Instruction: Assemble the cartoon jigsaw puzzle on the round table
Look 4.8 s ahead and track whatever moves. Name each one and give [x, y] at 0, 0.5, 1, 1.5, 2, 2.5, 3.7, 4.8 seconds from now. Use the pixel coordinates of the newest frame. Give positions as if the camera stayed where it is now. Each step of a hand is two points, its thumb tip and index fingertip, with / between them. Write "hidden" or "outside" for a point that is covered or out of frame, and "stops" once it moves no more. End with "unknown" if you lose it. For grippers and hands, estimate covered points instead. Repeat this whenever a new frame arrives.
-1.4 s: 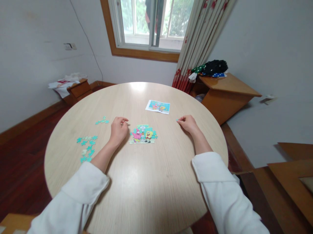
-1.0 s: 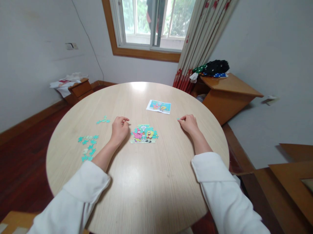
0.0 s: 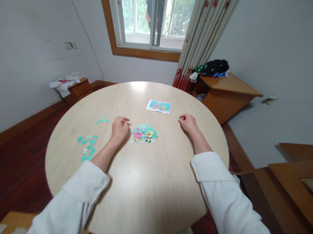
teal jigsaw piece: [179, 120] [177, 119] [176, 118] [173, 118] [170, 119] [166, 122] [159, 131] [155, 134]
left hand: [125, 123]/[129, 121] [125, 123]/[129, 122] [125, 123]/[129, 121] [129, 124]/[133, 123] [142, 136]/[150, 134] [142, 134]/[148, 131] stops
right hand: [179, 120]/[179, 118] [177, 120]/[177, 115] [175, 115]/[175, 115] [171, 116]/[172, 114] [169, 117]/[171, 117] [165, 121]/[166, 119] [157, 130]/[158, 128] [154, 133]/[154, 133]

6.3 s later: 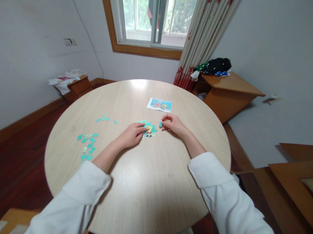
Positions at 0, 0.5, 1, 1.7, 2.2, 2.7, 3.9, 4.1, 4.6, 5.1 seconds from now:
teal jigsaw piece: [161, 125] [161, 124] [160, 125] [160, 126] [159, 127] [159, 127] [152, 127] [147, 130] stops
left hand: [142, 133]/[149, 130] [145, 135]/[151, 133] [135, 123]/[138, 123] [131, 122]/[134, 121] [131, 122]/[134, 122] [131, 123]/[134, 122] [140, 124]/[141, 124] [148, 129]/[145, 130] [147, 133]/[144, 130] [148, 132]/[147, 127]
right hand: [161, 124]/[163, 120] [161, 123]/[161, 121] [160, 124]/[161, 121] [159, 125]/[160, 122] [159, 125]/[160, 122] [159, 126]/[160, 123] [152, 127]/[151, 113] [148, 131]/[146, 117] stops

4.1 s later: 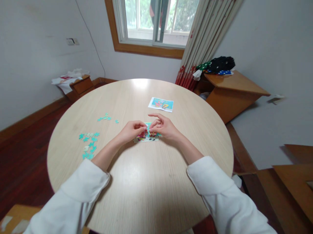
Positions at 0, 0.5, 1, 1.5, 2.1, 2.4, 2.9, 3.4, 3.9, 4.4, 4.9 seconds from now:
teal jigsaw piece: [148, 129] [148, 130] [148, 130] [137, 128] [136, 133] stops
left hand: [149, 128]/[146, 130] [149, 132]/[146, 130] [149, 131]/[148, 126] [138, 127]/[139, 126] [139, 134]/[136, 132] [139, 136]/[135, 134] [139, 137]/[134, 135] [139, 137]/[134, 136] [138, 138]/[135, 137] [137, 139]/[133, 137] [134, 131]/[129, 133]
right hand: [149, 131]/[148, 116] [149, 130]/[147, 117] [149, 130]/[148, 117] [151, 127]/[151, 116] [152, 128]/[151, 119] [151, 129]/[150, 120] [151, 129]/[150, 121] [150, 132]/[148, 124] [150, 131]/[148, 125] [151, 130]/[149, 123] [158, 120]/[160, 115]

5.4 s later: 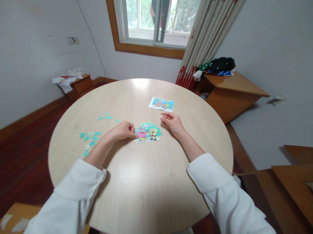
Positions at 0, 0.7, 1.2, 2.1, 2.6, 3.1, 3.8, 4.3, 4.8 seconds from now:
bunch of loose jigsaw pieces: [89, 141] [89, 141] [89, 141] [89, 141] [89, 141] [89, 147] [110, 130] [117, 124] [120, 127]
left hand: [137, 137]/[131, 135] [138, 129]/[132, 132] [113, 110]/[113, 115] [93, 117]/[97, 114] [90, 118]/[91, 117] [103, 143]/[96, 133] [123, 130]/[116, 121] [128, 123]/[121, 117] [108, 114]/[114, 116]

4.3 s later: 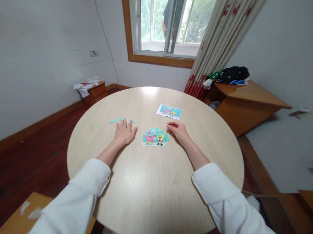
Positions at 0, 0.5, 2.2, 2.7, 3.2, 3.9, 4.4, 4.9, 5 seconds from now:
left hand: [136, 127]/[130, 121] [119, 118]/[124, 120] [109, 122]/[113, 118] [112, 122]/[116, 118] [113, 123]/[116, 119] unknown

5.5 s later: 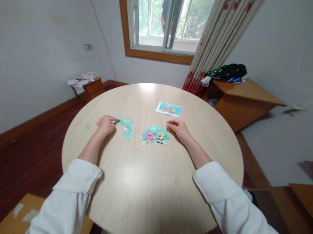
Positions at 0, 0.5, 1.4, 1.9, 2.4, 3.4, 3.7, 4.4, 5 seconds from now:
pale green jigsaw piece: hidden hidden [125, 129] hidden hidden [144, 129] [148, 129] [148, 130] [152, 133]
right hand: [166, 125]/[167, 124] [166, 125]/[168, 123] [166, 125]/[168, 123] [166, 125]/[168, 123] [166, 124]/[168, 123] [165, 125]/[167, 123] [166, 125]/[167, 123] [161, 124]/[160, 124] [153, 134]/[150, 133]

